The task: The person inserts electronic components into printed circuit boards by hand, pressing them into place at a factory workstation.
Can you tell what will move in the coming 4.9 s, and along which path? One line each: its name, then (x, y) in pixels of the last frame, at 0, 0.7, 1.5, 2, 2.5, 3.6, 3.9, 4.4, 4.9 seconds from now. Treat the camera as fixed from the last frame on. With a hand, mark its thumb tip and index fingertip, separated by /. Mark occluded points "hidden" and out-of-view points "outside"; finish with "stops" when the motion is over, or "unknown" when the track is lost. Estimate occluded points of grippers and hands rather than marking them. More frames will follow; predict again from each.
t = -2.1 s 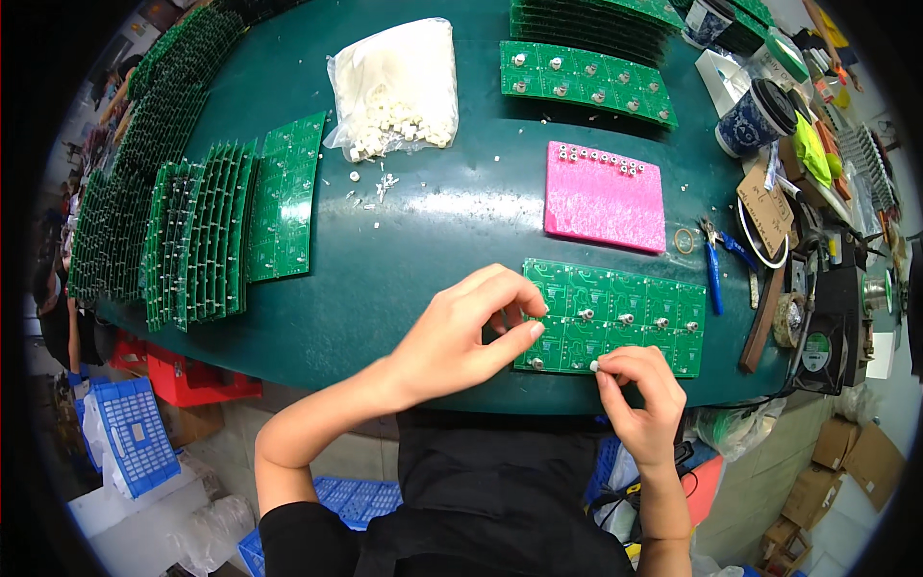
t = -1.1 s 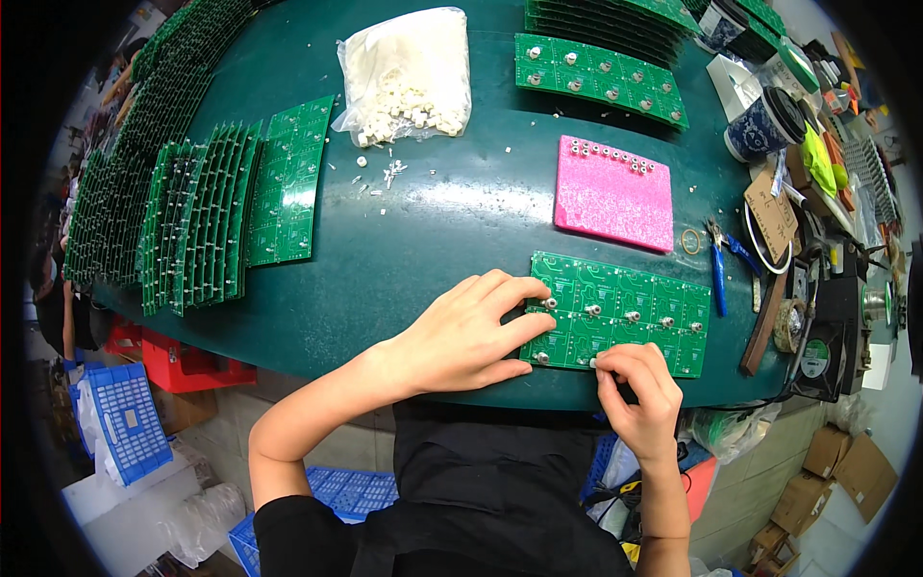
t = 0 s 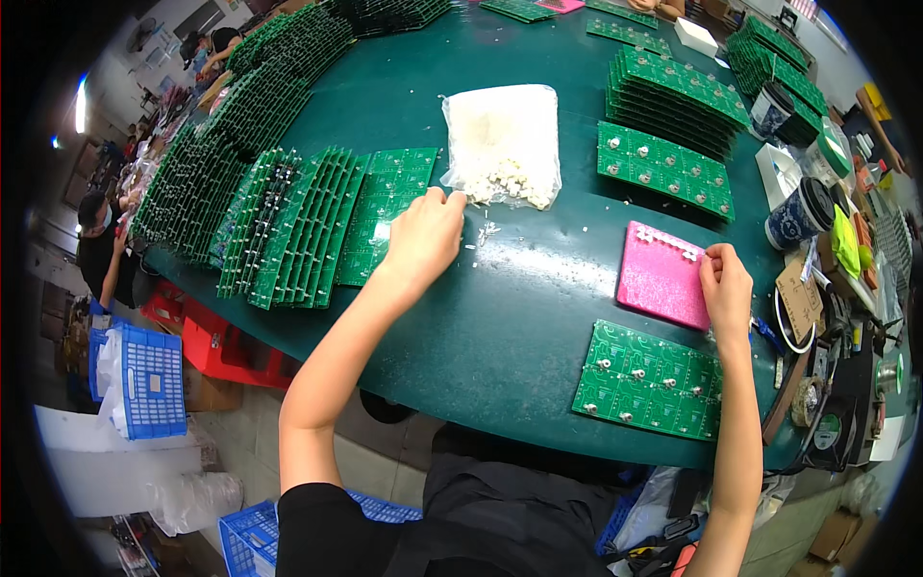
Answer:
small metal component with pins: (701, 258) (649, 418) (675, 416) (661, 421) stops
small metal component with pins: (691, 258) (691, 258) (691, 258) (691, 258) (691, 258) (688, 257) (703, 320) (672, 424) (670, 428)
small white plastic spacer: hidden (632, 416) (671, 419) (658, 424) (653, 423) hidden hidden hidden hidden
small white plastic spacer: hidden hidden hidden hidden hidden hidden (527, 210) (654, 424) (660, 429)
left hand: (460, 224)/(459, 213) (625, 413)/(632, 406) (620, 415)/(622, 396) (568, 414)/(594, 385) (565, 410)/(589, 384) (512, 192)/(505, 183) (533, 220)/(525, 211) (648, 424)/(655, 415) (652, 431)/(658, 423)
right hand: (709, 259)/(710, 255) (640, 424)/(655, 411) (669, 428)/(677, 417) (663, 432)/(669, 423) (661, 432)/(666, 422) (691, 260)/(699, 259) (703, 325)/(704, 315) (661, 432)/(678, 419) (657, 437)/(667, 425)

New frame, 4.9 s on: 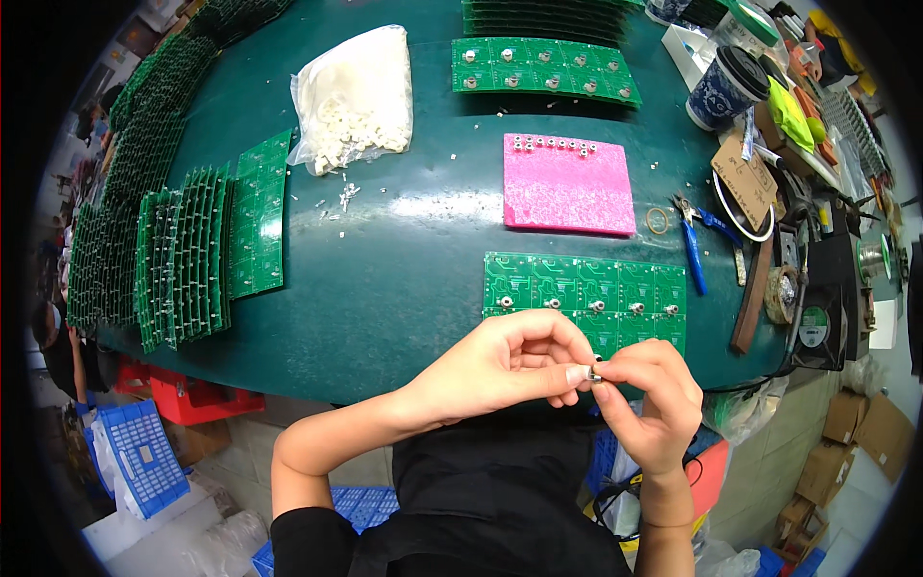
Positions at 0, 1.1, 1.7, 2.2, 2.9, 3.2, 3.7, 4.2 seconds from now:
small metal component with pins: (596, 375) (603, 382) (640, 358) (641, 360) (633, 358) stops
small metal component with pins: (591, 146) (591, 146) (591, 146) (591, 146) (591, 146) (591, 146) (618, 158) (648, 318)
small white plastic spacer: (590, 374) hidden (636, 360) (638, 360) hidden hidden hidden hidden
left hand: (578, 379)/(587, 365) (594, 393)/(597, 369) (510, 370)/(532, 341) (512, 364)/(527, 342) (513, 363)/(528, 339) (515, 366)/(522, 339) (397, 150)/(398, 141) (407, 163)/(397, 157)
right hand: (592, 382)/(596, 369) (603, 393)/(610, 379) (646, 367)/(652, 357) (647, 366)/(651, 355) (653, 363)/(653, 340) (626, 177)/(623, 162) (617, 161)/(621, 154) (652, 320)/(654, 306)

